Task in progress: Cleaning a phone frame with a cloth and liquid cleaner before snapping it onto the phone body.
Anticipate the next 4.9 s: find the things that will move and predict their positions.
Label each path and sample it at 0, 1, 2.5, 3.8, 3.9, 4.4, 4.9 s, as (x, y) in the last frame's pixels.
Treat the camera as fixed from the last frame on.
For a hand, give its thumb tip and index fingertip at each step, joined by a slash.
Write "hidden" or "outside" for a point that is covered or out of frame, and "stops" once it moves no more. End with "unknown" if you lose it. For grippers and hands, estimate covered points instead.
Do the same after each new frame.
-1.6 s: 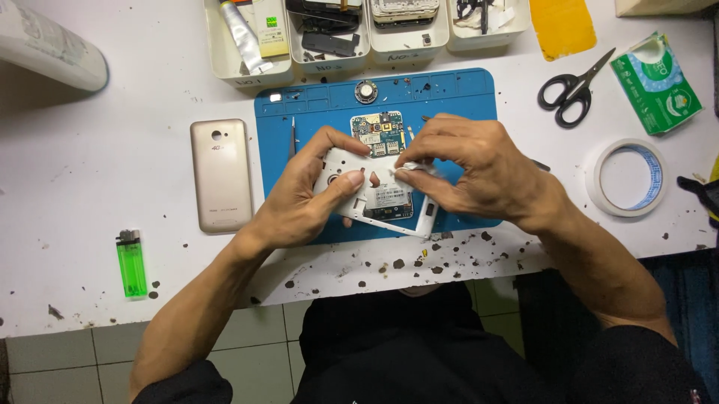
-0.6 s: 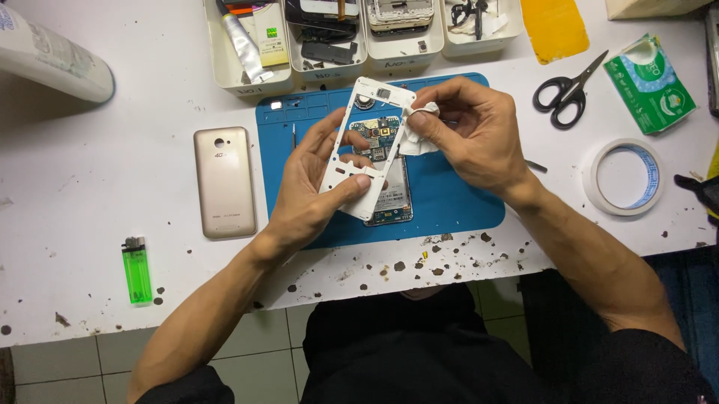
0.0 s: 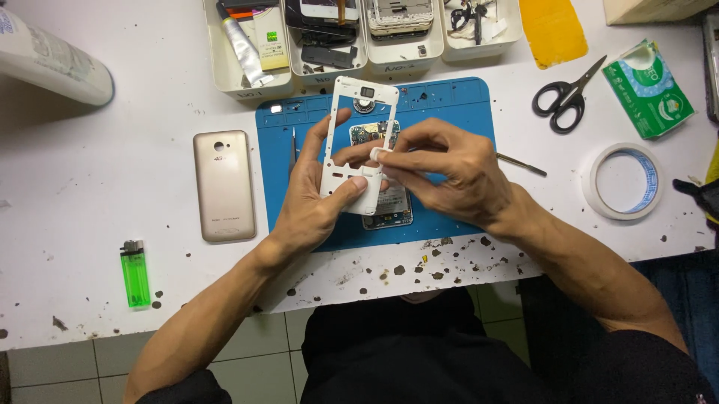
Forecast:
white plastic phone mid-frame: (358, 146) (369, 157) (373, 160) (374, 162) (373, 162) (373, 156) (367, 156)
crumpled white cleaning cloth: (384, 157) (415, 149) (413, 154) (456, 104) (467, 98) (467, 138) (453, 169)
left hand: (365, 178)/(345, 113) (375, 189)/(359, 121) (373, 191)/(364, 121) (368, 196)/(365, 121) (367, 195)/(364, 121) (349, 174)/(327, 128) (283, 123)/(299, 103)
right hand: (386, 170)/(379, 155) (401, 155)/(401, 144) (405, 152)/(404, 144) (459, 85)/(456, 75) (465, 76)/(465, 65) (438, 148)/(445, 152) (418, 185)/(417, 191)

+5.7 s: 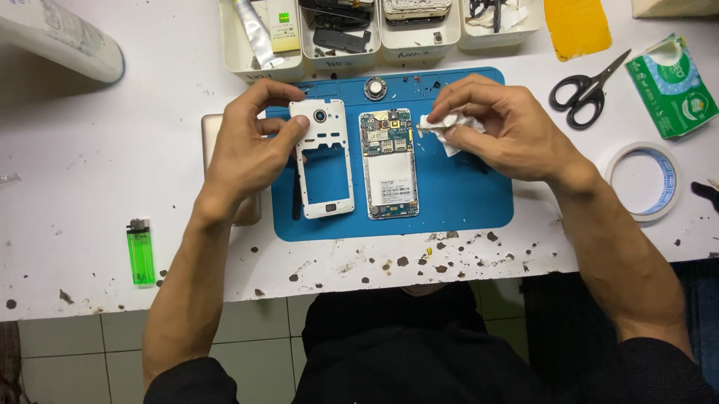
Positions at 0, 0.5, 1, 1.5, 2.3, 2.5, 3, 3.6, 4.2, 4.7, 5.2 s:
crumpled white cleaning cloth: (452, 129) (418, 162) (379, 161) (388, 181) (399, 195) hidden hidden hidden hidden hidden hidden
left hand: (304, 116)/(301, 99) (349, 164)/(327, 92) (374, 221)/(370, 115) stops
right hand: (448, 133)/(432, 120) (410, 168)/(403, 154) (386, 170)/(376, 159) (399, 185)/(387, 175) (419, 195)/(409, 198) (419, 182)/(409, 183) (418, 196)/(406, 198) (405, 196)/(387, 194) (391, 193)/(375, 200) (390, 193)/(399, 202) (389, 194)/(394, 201)

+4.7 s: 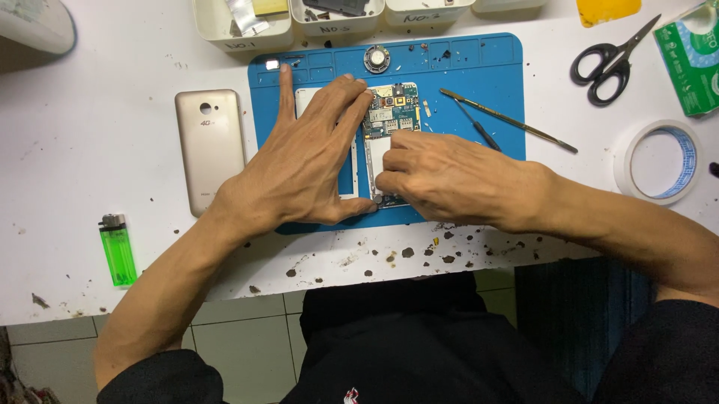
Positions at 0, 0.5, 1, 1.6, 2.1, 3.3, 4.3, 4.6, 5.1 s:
crumpled white cleaning cloth: hidden hidden hidden (391, 153) (390, 152) hidden (388, 151) (387, 177) hidden
right hand: (394, 178)/(403, 188) (393, 180)/(399, 188) (418, 171)/(423, 175) (385, 148)/(395, 142) (399, 150)/(393, 140) (420, 181)/(420, 183) (380, 149)/(383, 140) (380, 182)/(378, 170) (385, 172)/(386, 171)

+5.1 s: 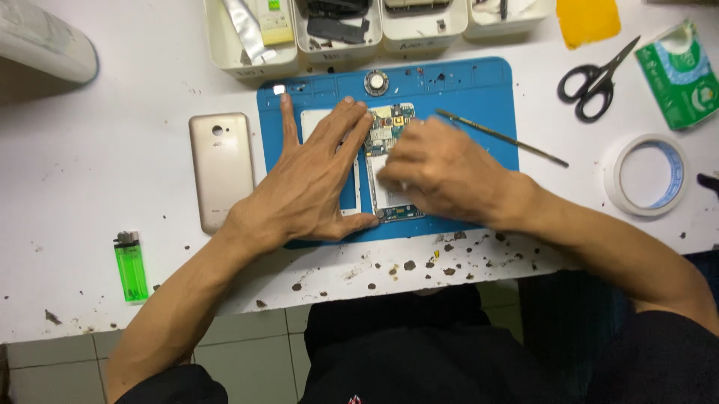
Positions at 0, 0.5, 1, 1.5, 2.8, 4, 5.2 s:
crumpled white cleaning cloth: hidden hidden hidden hidden hidden (392, 163) (397, 189)
right hand: (385, 188)/(386, 187) (408, 185)/(388, 175) (394, 189)/(380, 191) (379, 168)/(380, 160) (424, 168)/(428, 176) (405, 163)/(393, 155) (414, 182)/(398, 179)

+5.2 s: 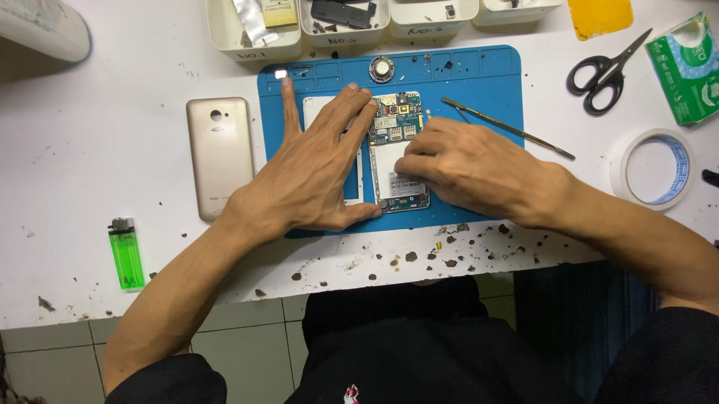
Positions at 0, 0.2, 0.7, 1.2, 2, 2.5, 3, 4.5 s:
crumpled white cleaning cloth: (401, 178) hidden hidden hidden hidden hidden (455, 143) (454, 149)
right hand: (419, 171)/(403, 168) (408, 186)/(395, 190) (401, 189)/(393, 193) (400, 187)/(399, 193) (398, 156)/(395, 146) (432, 177)/(429, 189) (428, 151)/(420, 141) (428, 156)/(426, 145)

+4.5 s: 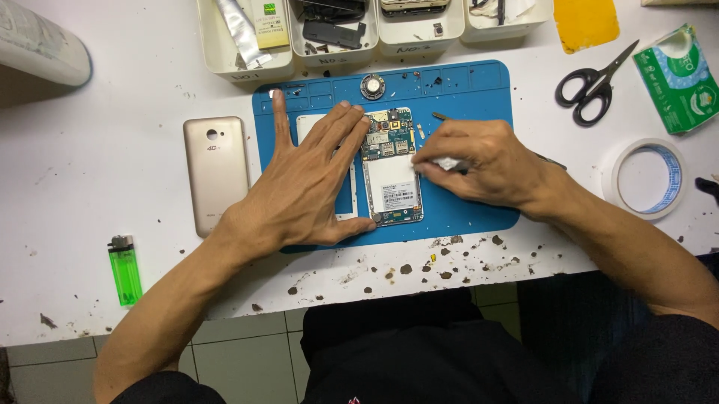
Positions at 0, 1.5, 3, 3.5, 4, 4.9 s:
crumpled white cleaning cloth: (443, 164) (443, 179) (443, 184) (444, 194) hidden hidden
right hand: (418, 171)/(416, 160) (419, 196)/(414, 188) (423, 202)/(416, 196) (423, 212)/(414, 206) (368, 192)/(369, 184) (365, 169)/(365, 164)

